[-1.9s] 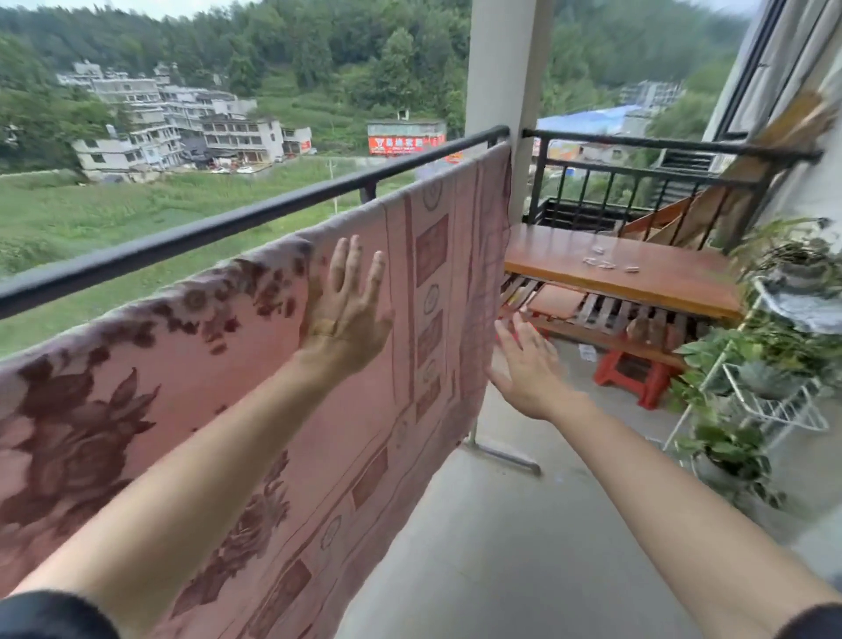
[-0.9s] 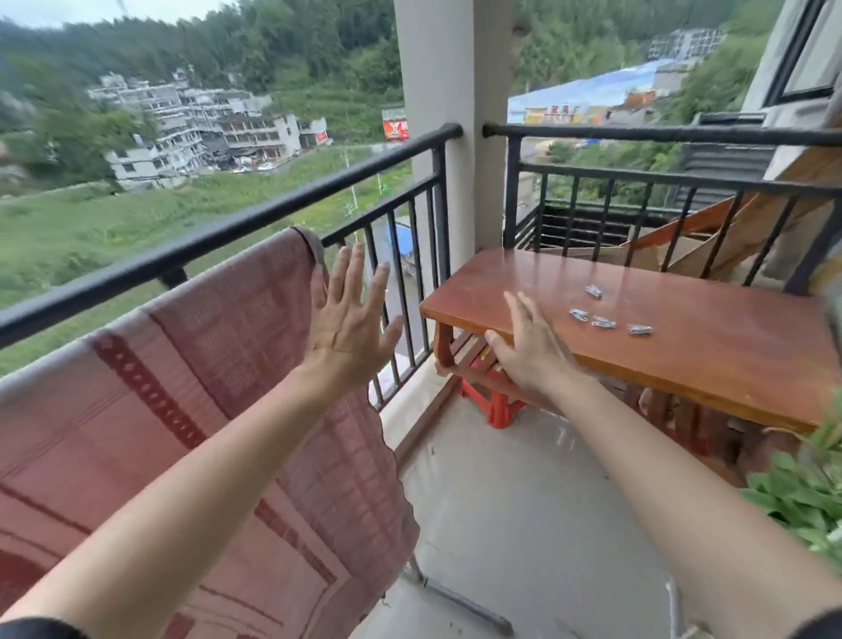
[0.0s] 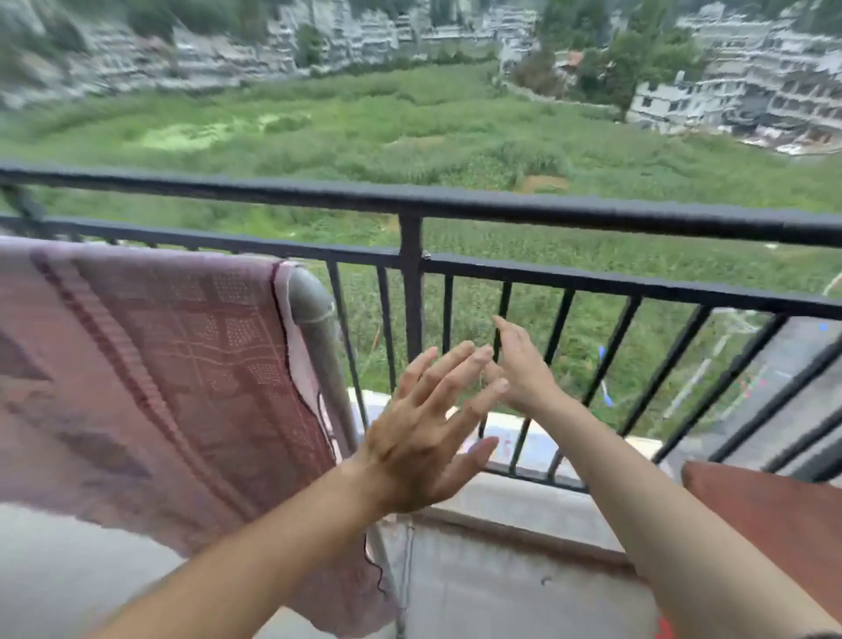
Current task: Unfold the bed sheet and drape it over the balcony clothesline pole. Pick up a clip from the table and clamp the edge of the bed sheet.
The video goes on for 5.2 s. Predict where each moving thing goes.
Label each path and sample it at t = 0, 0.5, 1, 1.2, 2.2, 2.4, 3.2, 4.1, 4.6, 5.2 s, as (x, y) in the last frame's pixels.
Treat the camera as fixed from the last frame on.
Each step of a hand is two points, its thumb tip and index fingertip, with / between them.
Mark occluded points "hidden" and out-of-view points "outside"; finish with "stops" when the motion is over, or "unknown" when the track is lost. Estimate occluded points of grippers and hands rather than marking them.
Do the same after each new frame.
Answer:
pink floral bed sheet: (145, 382) outside outside outside (342, 537) (342, 537) (342, 537) (342, 537) (54, 391) (4, 360)
white clothes clip: hidden hidden hidden hidden hidden hidden hidden (549, 500) (425, 433) (368, 447)
left hand: (491, 428)/(498, 375) (277, 311)/(249, 301) (283, 311)/(271, 321) (271, 320)/(269, 329) outside/(776, 633) outside outside (441, 532)/(436, 536) (375, 471)/(351, 495) (345, 493)/(351, 511)
right hand: (475, 357)/(494, 321) (307, 284)/(273, 303) (315, 263)/(315, 278) (351, 250)/(354, 255) outside outside outside (536, 497)/(541, 472) (438, 440)/(431, 431) (374, 446)/(355, 437)

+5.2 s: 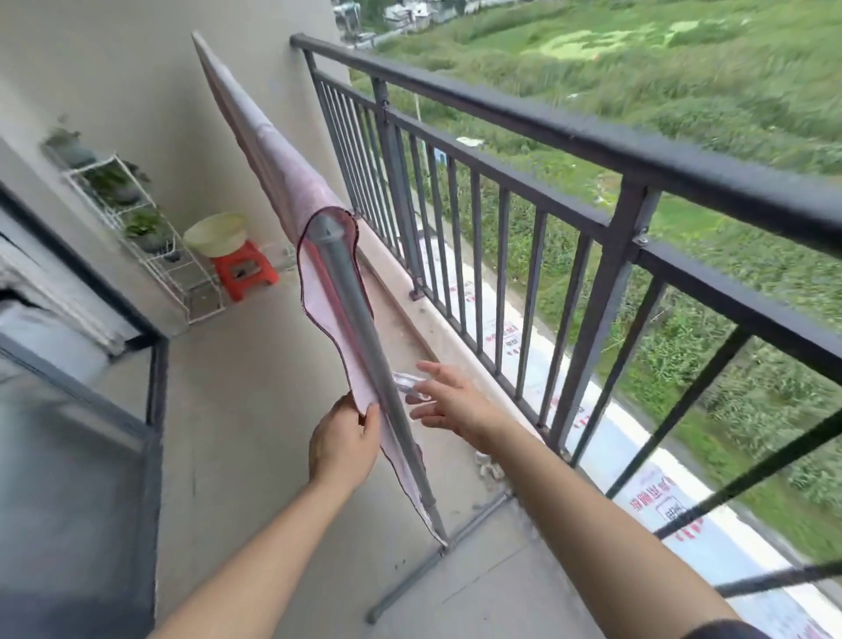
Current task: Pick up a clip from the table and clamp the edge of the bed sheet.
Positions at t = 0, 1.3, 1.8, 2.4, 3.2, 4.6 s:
pink floral bed sheet: (292, 198) (316, 227) (315, 229) (313, 229) (307, 223) hidden
white clothes clip: (410, 385) (462, 384) (482, 376) (425, 355) (427, 349) hidden
left hand: (370, 403)/(365, 418) (417, 414)/(399, 427) (399, 421)/(398, 432) (393, 427)/(398, 434) (390, 432)/(396, 433) outside
right hand: (414, 388)/(413, 371) (410, 403)/(413, 407) (449, 398)/(458, 376) (381, 383)/(401, 372) (359, 374)/(401, 348) unknown

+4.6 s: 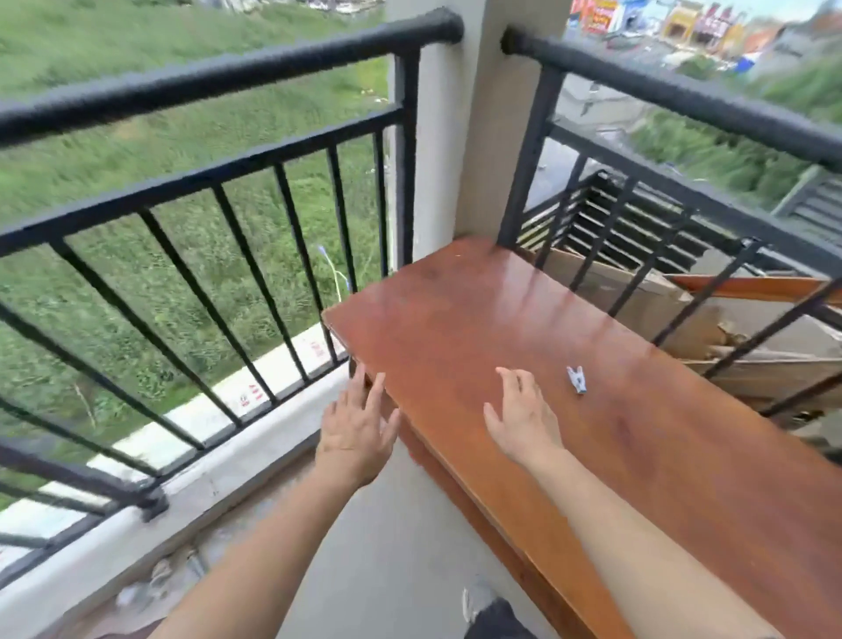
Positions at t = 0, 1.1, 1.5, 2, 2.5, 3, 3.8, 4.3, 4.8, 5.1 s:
white clothes clip: hidden (400, 409) (220, 555) (164, 585) (157, 598) (151, 591) (104, 632) (96, 616) (83, 629) (67, 626)
left hand: (398, 410)/(380, 372) (350, 503)/(335, 485) outside outside outside outside outside outside outside outside
right hand: (489, 403)/(501, 370) (404, 424)/(413, 406) (240, 564)/(245, 547) (184, 595)/(186, 586) (179, 605)/(182, 596) (173, 599)/(173, 590) (129, 638)/(123, 625) (116, 623)/(115, 608) (105, 634)/(100, 620) (91, 623)/(87, 618)

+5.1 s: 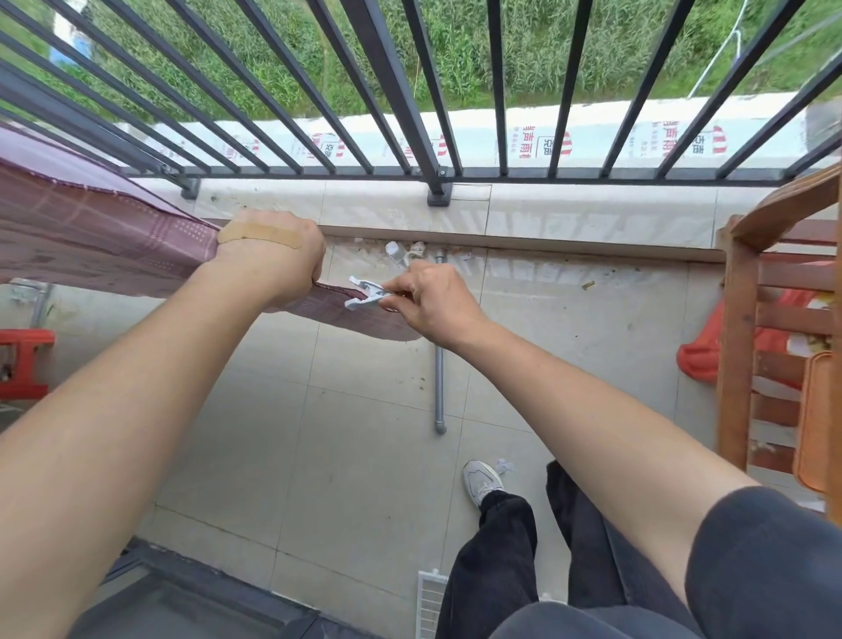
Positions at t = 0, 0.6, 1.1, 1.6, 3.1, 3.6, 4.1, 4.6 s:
pink floral bed sheet: (92, 224) (86, 55) stops
white clothes clip: (370, 292) (348, 280) (348, 280) hidden hidden hidden hidden hidden
left hand: (292, 268)/(305, 274) (331, 270)/(331, 227) (574, 318)/(557, 252) outside outside outside outside outside
right hand: (383, 297)/(382, 286) (377, 319)/(386, 242) (696, 395)/(728, 358) outside outside outside outside outside

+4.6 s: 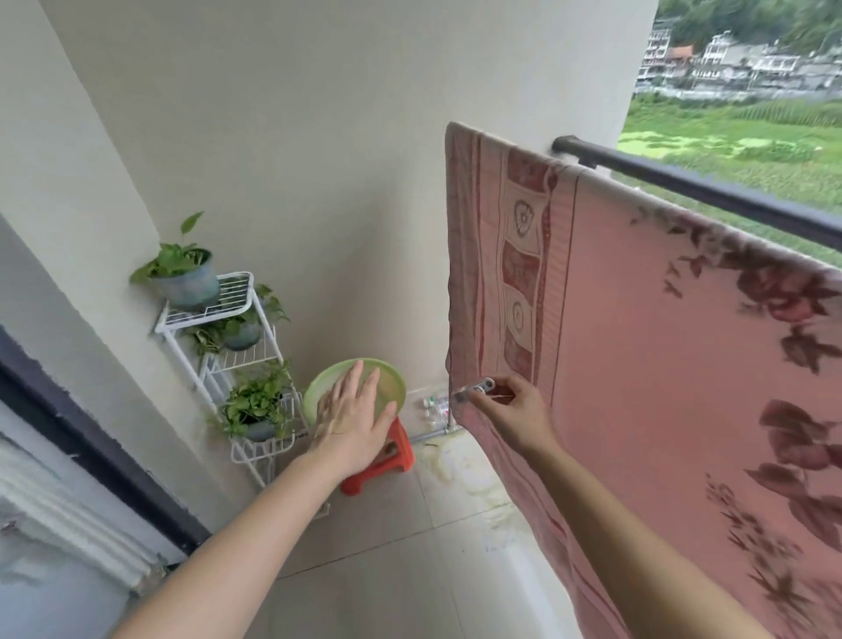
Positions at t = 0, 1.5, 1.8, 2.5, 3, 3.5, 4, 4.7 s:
pink floral bed sheet: (671, 382) (671, 382) (671, 382) (519, 229) (505, 206) (515, 208) (511, 218) (512, 219)
white clothes clip: (474, 390) (438, 264) (444, 271) (438, 268) (441, 199) (445, 186) (439, 157) (460, 187)
left hand: (392, 400)/(374, 367) (426, 269)/(425, 264) (451, 252)/(447, 252) (451, 246)/(456, 244) (461, 207)/(464, 211) (461, 210)/(467, 213) (469, 208)/(473, 210) (470, 211)/(474, 214)
right hand: (465, 397)/(477, 393) (440, 269)/(441, 267) (446, 276)/(449, 272) (440, 275)/(444, 268) (444, 199)/(452, 200) (448, 183)/(456, 181) (435, 153)/(446, 148) (453, 187)/(456, 185)

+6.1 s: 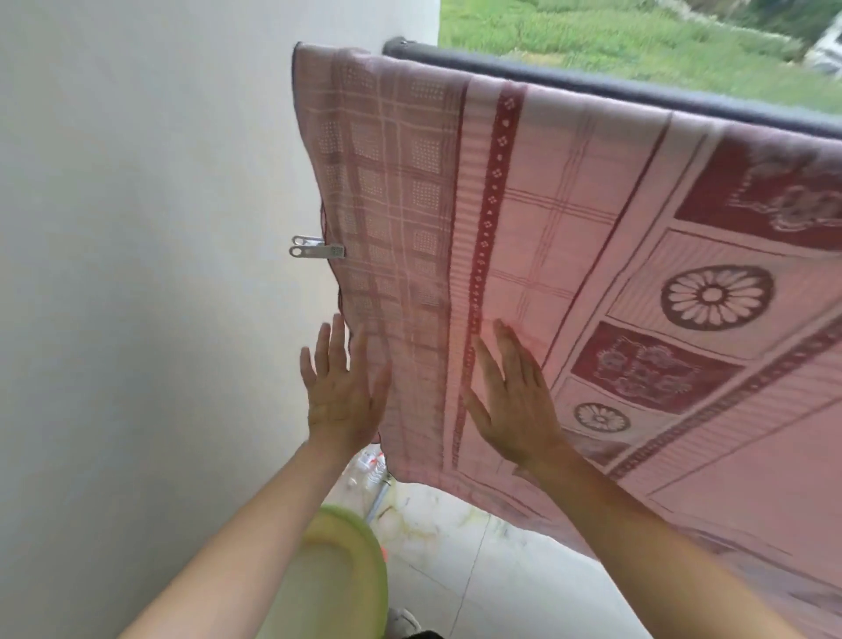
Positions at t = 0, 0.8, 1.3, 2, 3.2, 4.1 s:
left hand: (382, 364)/(360, 334) outside unknown
right hand: (466, 383)/(482, 334) outside unknown

